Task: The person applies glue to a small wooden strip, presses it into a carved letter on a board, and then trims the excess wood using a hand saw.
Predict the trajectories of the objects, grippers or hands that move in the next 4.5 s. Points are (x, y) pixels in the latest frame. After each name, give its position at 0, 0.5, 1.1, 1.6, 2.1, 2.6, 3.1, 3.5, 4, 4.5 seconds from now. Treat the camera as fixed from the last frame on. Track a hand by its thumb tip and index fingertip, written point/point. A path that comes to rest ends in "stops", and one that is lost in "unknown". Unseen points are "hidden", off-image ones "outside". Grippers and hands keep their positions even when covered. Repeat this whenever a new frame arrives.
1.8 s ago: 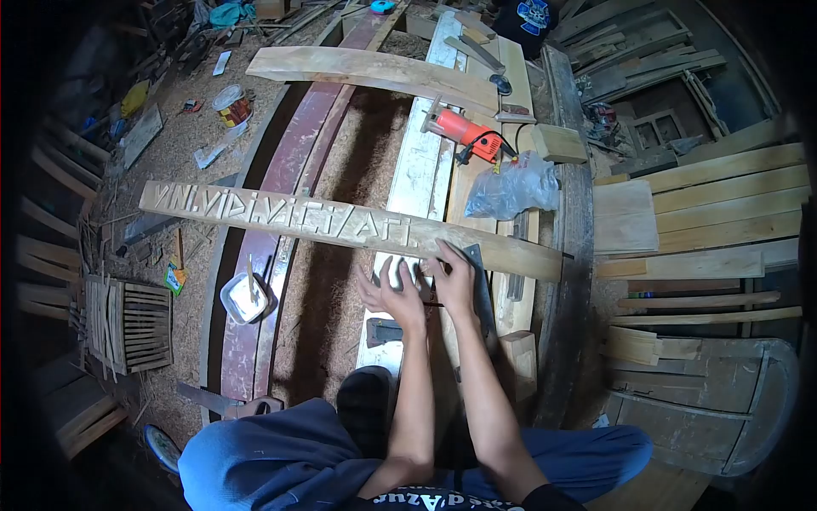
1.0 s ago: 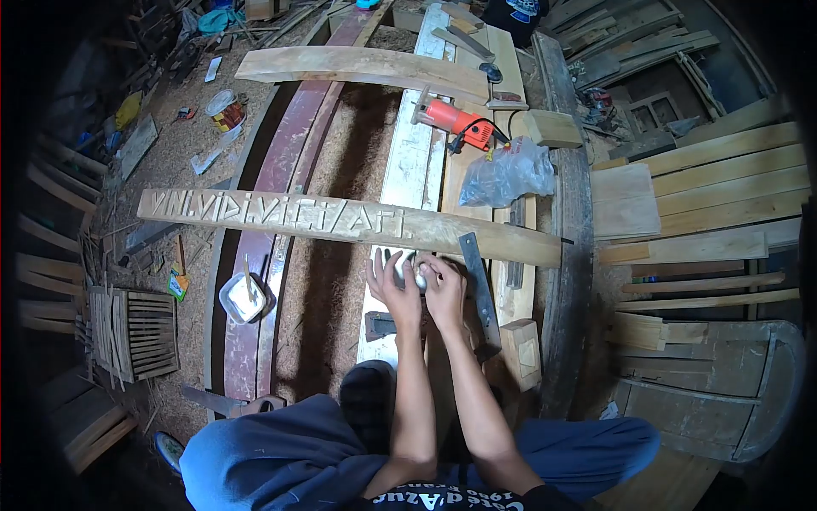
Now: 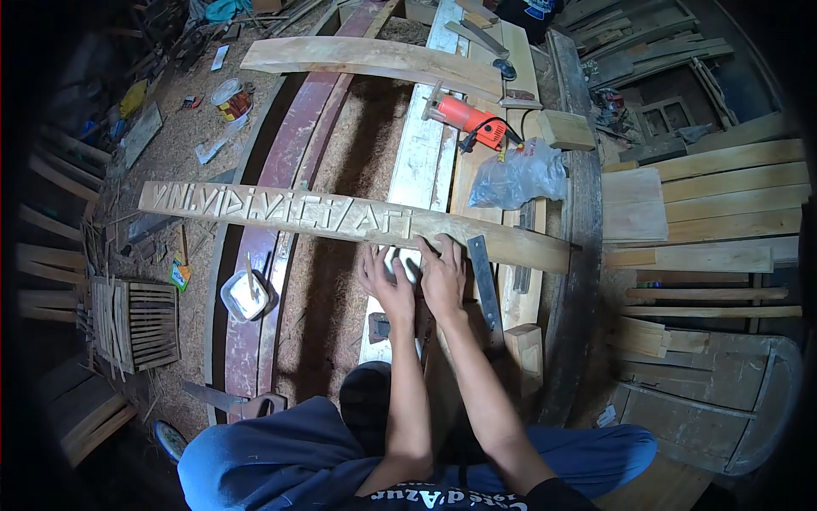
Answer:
left hand: (397, 258)/(386, 245) (396, 258)/(385, 245) (394, 260)/(381, 246) (401, 262)/(390, 247) (420, 277)/(415, 275) (439, 291)/(433, 288) (394, 325)/(389, 319) (366, 333)/(359, 327) (341, 351)/(333, 344) (309, 385)/(303, 380)
right hand: (428, 256)/(419, 236) (427, 256)/(420, 236) (425, 259)/(418, 237) (428, 259)/(423, 234) (455, 306)/(459, 302) (475, 300)/(475, 295) (438, 297)/(435, 292) (411, 299)/(408, 291) (372, 323)/(376, 300) (322, 367)/(330, 364)

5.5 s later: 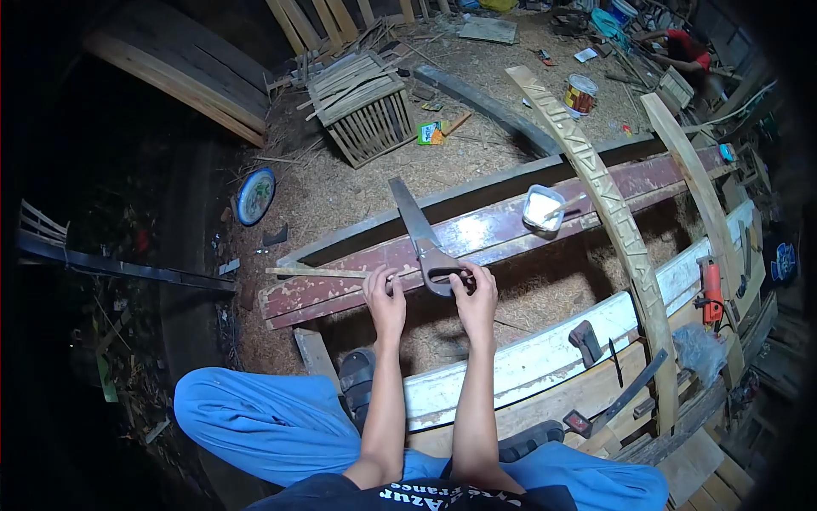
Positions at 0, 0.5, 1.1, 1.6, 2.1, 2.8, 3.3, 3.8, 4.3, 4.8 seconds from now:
hand saw with brown handle: (425, 243) (419, 237) (409, 233) (419, 232) stops
long thin wooden strip: (329, 272) (332, 275) (343, 270) (423, 240) (519, 273) (453, 267) (419, 256) (417, 245) (391, 240) (545, 248)
left hand: (398, 277)/(396, 269) (381, 284)/(378, 272) (390, 271)/(390, 263) (490, 263)/(496, 252) (617, 328)/(619, 303) (557, 330)/(610, 313) (529, 295)/(571, 263) (533, 269)/(556, 241) (505, 267)/(539, 243) (538, 256)/(548, 232)
right hand: (454, 273)/(462, 261) (418, 273)/(422, 262) (420, 269)/(423, 257) (506, 263)/(517, 257) (643, 323)/(639, 324) (620, 345)/(640, 320) (596, 295)/(607, 263) (598, 270)/(603, 243) (573, 274)/(582, 251) (583, 258)/(591, 226)

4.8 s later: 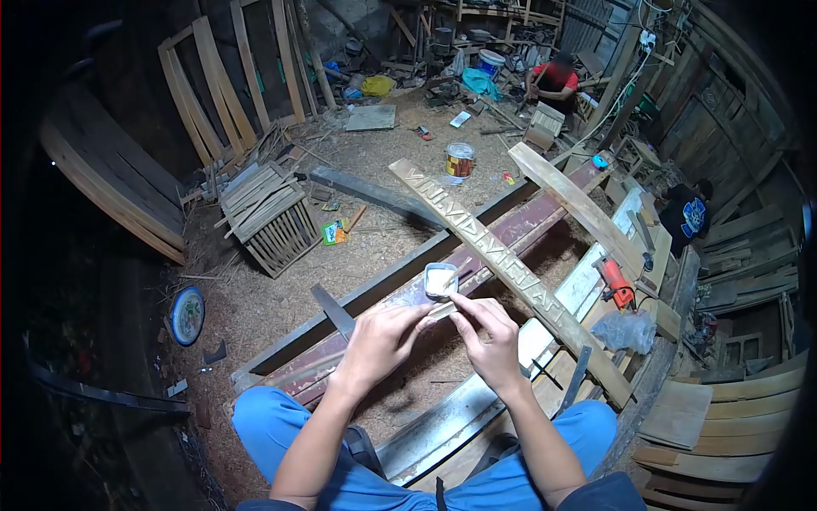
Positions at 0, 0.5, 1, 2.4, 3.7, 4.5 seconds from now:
long thin wooden strip: (437, 314) (448, 309) (449, 308) (454, 317) (443, 366) (438, 365)
left hand: (428, 322)/(431, 305) (436, 323)/(442, 300) (439, 324)/(443, 302) (447, 331)/(449, 313) (437, 306)/(440, 309) (444, 314)/(444, 310)
right hand: (458, 314)/(455, 294) (466, 307)/(468, 300) (469, 303)/(469, 294) (468, 311)/(469, 303) (470, 305)/(476, 303) (462, 308)/(467, 288)

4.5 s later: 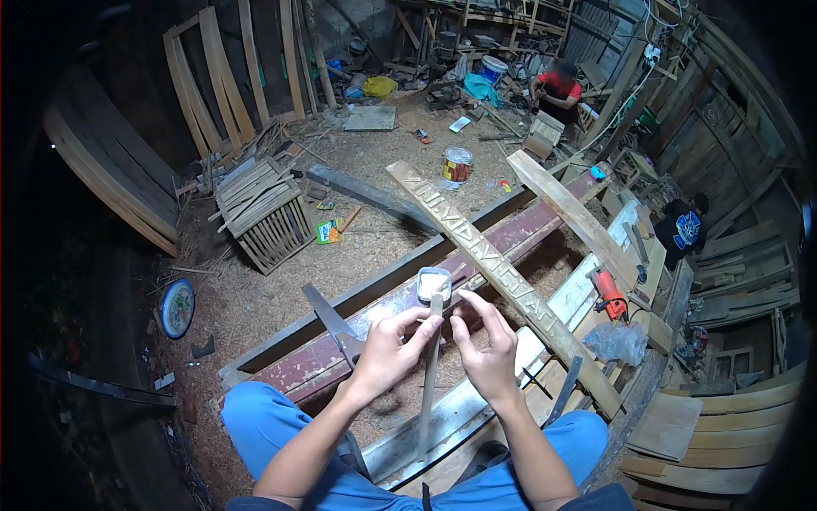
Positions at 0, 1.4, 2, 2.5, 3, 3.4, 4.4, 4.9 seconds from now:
long thin wooden strip: (430, 372) (459, 373) (452, 376) (451, 378) (447, 383) (449, 384) (462, 386) (451, 390)
left hand: (438, 320)/(438, 316) (472, 346)/(474, 305) (467, 341)/(467, 301) (465, 339)/(463, 309) (461, 334)/(458, 324) (463, 337)/(461, 330) (465, 350)/(462, 329) (450, 355)/(447, 330)
right hand: (457, 315)/(463, 295) (484, 315)/(500, 280) (473, 311)/(471, 299) (472, 322)/(471, 311) (467, 324)/(465, 316) (471, 330)/(468, 320) (467, 329)/(461, 320) (449, 329)/(445, 321)

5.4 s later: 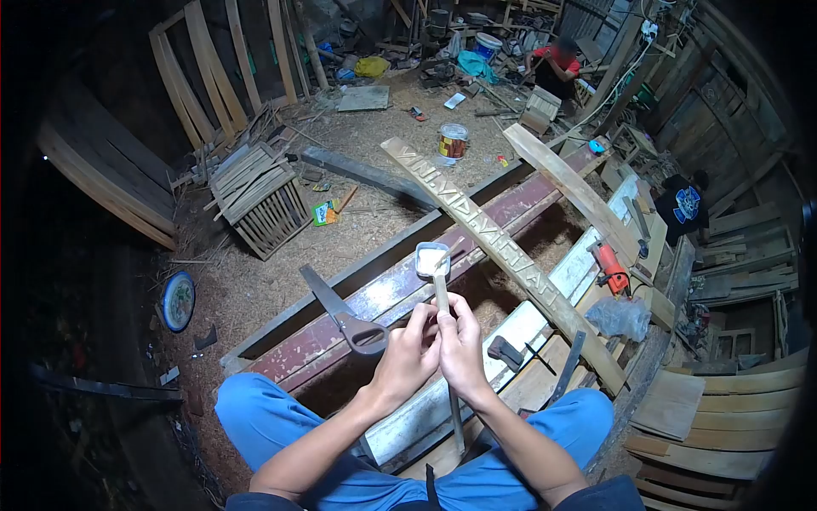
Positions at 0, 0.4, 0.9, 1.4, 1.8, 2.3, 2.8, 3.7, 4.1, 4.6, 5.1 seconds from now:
hand saw with brown handle: (343, 316) (343, 316) (343, 316) (343, 316) (343, 316) (343, 316) (343, 316) (337, 308) (369, 324) (355, 326) (352, 324)
long thin wooden strip: (449, 378) (445, 364) (426, 356) (436, 291) (397, 323) (375, 317) (303, 322) (280, 345) (306, 338) stops
left hand: (443, 330)/(437, 306) (449, 326)/(443, 305) (430, 306)/(430, 301) (426, 302)/(423, 307) (423, 303)/(414, 308) (397, 304)/(386, 310) (337, 288)/(328, 297) (316, 322)/(304, 326) (347, 312)/(337, 313) (344, 315)/(337, 312) (334, 299)/(331, 299)
right hand: (442, 306)/(431, 296) (459, 299)/(439, 298) (440, 300)/(433, 291) (437, 302)/(433, 293) (436, 305)/(432, 298) (422, 306)/(421, 303) (379, 309)/(380, 307) (357, 343)/(356, 316) (380, 352)/(385, 332) (366, 354)/(372, 335) (361, 348)/(372, 336)

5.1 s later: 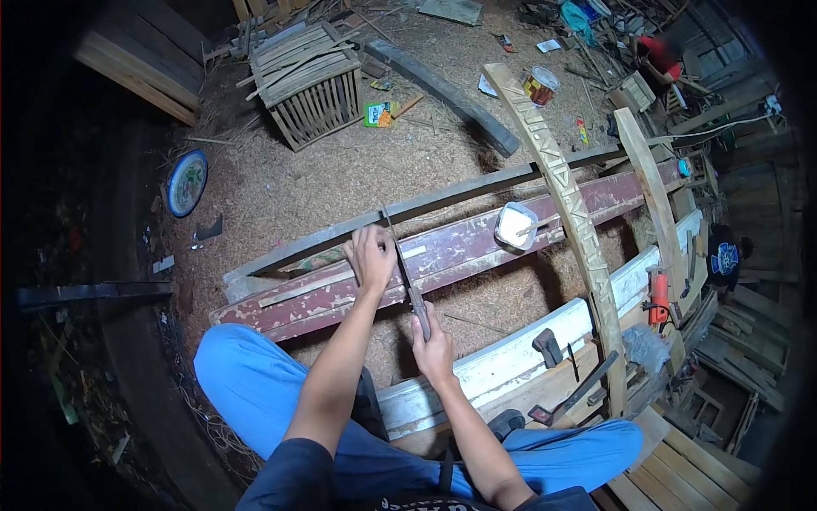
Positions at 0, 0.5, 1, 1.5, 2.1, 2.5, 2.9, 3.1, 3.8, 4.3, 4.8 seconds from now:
hand saw with brown handle: (408, 280) (405, 274) (413, 276) (408, 272) (410, 274) (406, 260) (404, 258) (412, 281) (407, 264) (404, 259) (404, 255)
left hand: (389, 237)/(385, 236) (385, 223)/(376, 205) (383, 224)/(376, 208) (379, 229)/(370, 205) (378, 225)/(370, 205) (378, 228)/(371, 207) (377, 228)/(372, 208) (378, 229)/(373, 208) (379, 216)/(370, 205) stops
right hand: (415, 315)/(428, 299) (412, 314)/(426, 299) (423, 310)/(432, 295) (417, 303)/(426, 287) (421, 314)/(429, 295) (416, 303)/(426, 284) (413, 298)/(424, 278) (420, 318)/(432, 299) (416, 296)/(425, 279) (414, 296)/(423, 280) (412, 291)/(419, 275)

